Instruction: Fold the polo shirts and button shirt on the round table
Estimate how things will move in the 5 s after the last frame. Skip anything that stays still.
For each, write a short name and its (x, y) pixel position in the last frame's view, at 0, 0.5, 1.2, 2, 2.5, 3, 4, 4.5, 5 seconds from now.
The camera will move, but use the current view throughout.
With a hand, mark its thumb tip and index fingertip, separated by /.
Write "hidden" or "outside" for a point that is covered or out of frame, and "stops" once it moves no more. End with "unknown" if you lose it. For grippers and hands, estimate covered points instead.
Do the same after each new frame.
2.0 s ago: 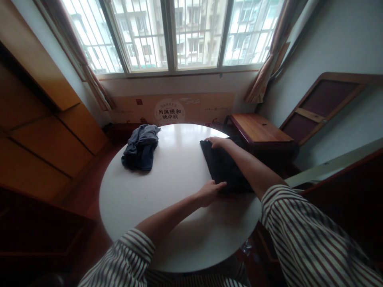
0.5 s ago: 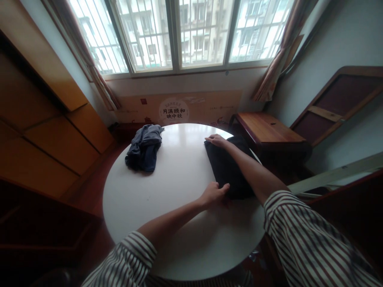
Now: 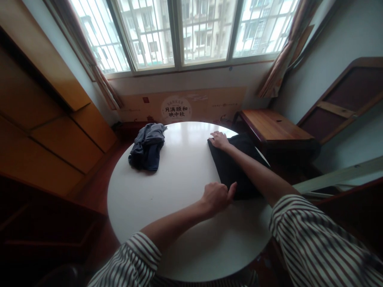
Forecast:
gray polo shirt with white trim: (148, 139) (148, 139) (148, 139) (148, 139) (148, 139) (149, 136) (182, 173) (188, 178) (186, 183)
navy blue shirt: (147, 159) (147, 159) (147, 159) (147, 159) (147, 159) (147, 159) (147, 159) (147, 159) (151, 143)
left hand: (237, 185)/(229, 200) (244, 179)/(251, 177) (248, 201)/(258, 190) (251, 205)/(256, 187) (218, 191)/(220, 192) (154, 144)/(154, 139) (182, 146)/(181, 149) (159, 161)/(154, 153) (163, 153)/(158, 152)
right hand: (209, 139)/(210, 136) (234, 146)/(235, 139) (211, 146)/(215, 142) (226, 151)/(229, 144) (208, 150)/(208, 151) (180, 185)/(184, 191) unknown

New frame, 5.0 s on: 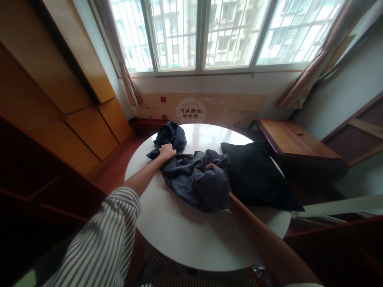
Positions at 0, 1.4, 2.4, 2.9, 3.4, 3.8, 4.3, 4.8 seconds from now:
gray polo shirt with white trim: (196, 180) (203, 187) (187, 178) (200, 176) (196, 179) (195, 178) (191, 192) (191, 192)
navy blue shirt: (169, 139) (145, 158) stops
left hand: (176, 150)/(172, 149) (189, 159)/(188, 157) (153, 131)/(155, 126) (124, 86)/(125, 84) (179, 162)/(181, 163) (149, 219)/(166, 211) (140, 220)/(146, 217) (194, 176)/(195, 166)
right hand: (205, 174)/(200, 174) (220, 166)/(217, 170) (203, 168)/(199, 163) (246, 123)/(241, 114) (221, 174)/(221, 172) (251, 229)/(237, 224) (241, 207)/(243, 211) unknown

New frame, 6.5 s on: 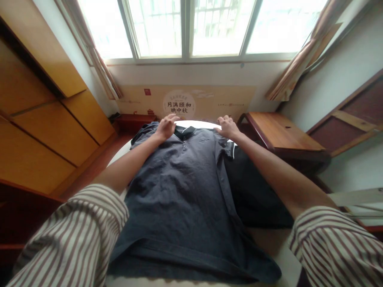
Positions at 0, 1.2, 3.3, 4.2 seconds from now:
gray polo shirt with white trim: (183, 191) (180, 202) hidden (182, 201)
left hand: (178, 123)/(180, 121) (103, 262)/(129, 253) (169, 226)/(175, 201) (170, 225)/(175, 201)
right hand: (214, 128)/(218, 122) (266, 281)/(240, 267) unknown

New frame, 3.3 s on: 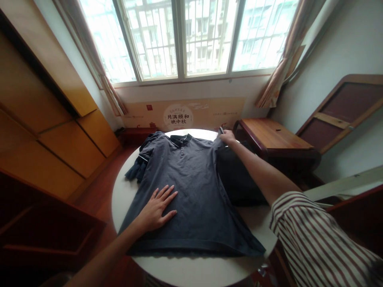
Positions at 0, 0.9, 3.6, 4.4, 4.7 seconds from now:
gray polo shirt with white trim: hidden (185, 192) (185, 180) (190, 197) (194, 189)
left hand: (174, 212)/(178, 193) (175, 212)/(178, 193) (121, 127)/(113, 118) (154, 167)/(155, 165) (156, 137)/(155, 137)

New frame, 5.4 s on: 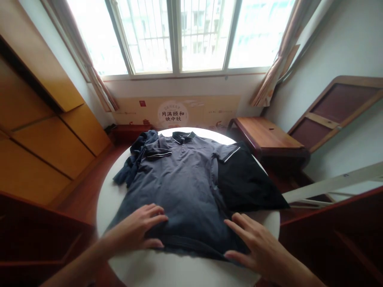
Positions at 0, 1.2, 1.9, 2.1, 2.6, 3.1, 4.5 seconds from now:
gray polo shirt with white trim: (180, 187) (179, 197) (177, 195) (178, 195) (185, 202) (182, 203) (182, 193)
left hand: (162, 236)/(169, 217) (111, 252)/(127, 245) (151, 252)/(164, 244) (143, 243)/(155, 238) (134, 246)/(155, 241) (95, 251)/(108, 243) (140, 147)/(137, 143)
right hand: (227, 247)/(225, 225) (236, 230)/(238, 241) (189, 268)/(185, 246) (206, 251)/(196, 244) (264, 275)/(244, 260) (268, 283)/(245, 269) (156, 243)/(150, 217)

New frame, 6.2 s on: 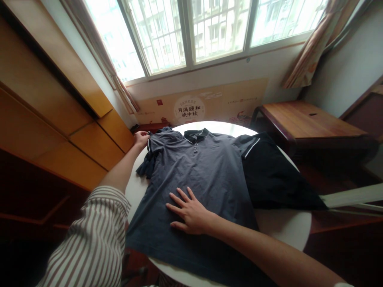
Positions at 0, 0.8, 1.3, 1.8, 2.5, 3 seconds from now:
left hand: (151, 136)/(149, 134) (161, 144)/(159, 143) (181, 156)/(183, 152) (176, 143)/(180, 139) (172, 144)/(170, 137) (172, 144)/(170, 137)

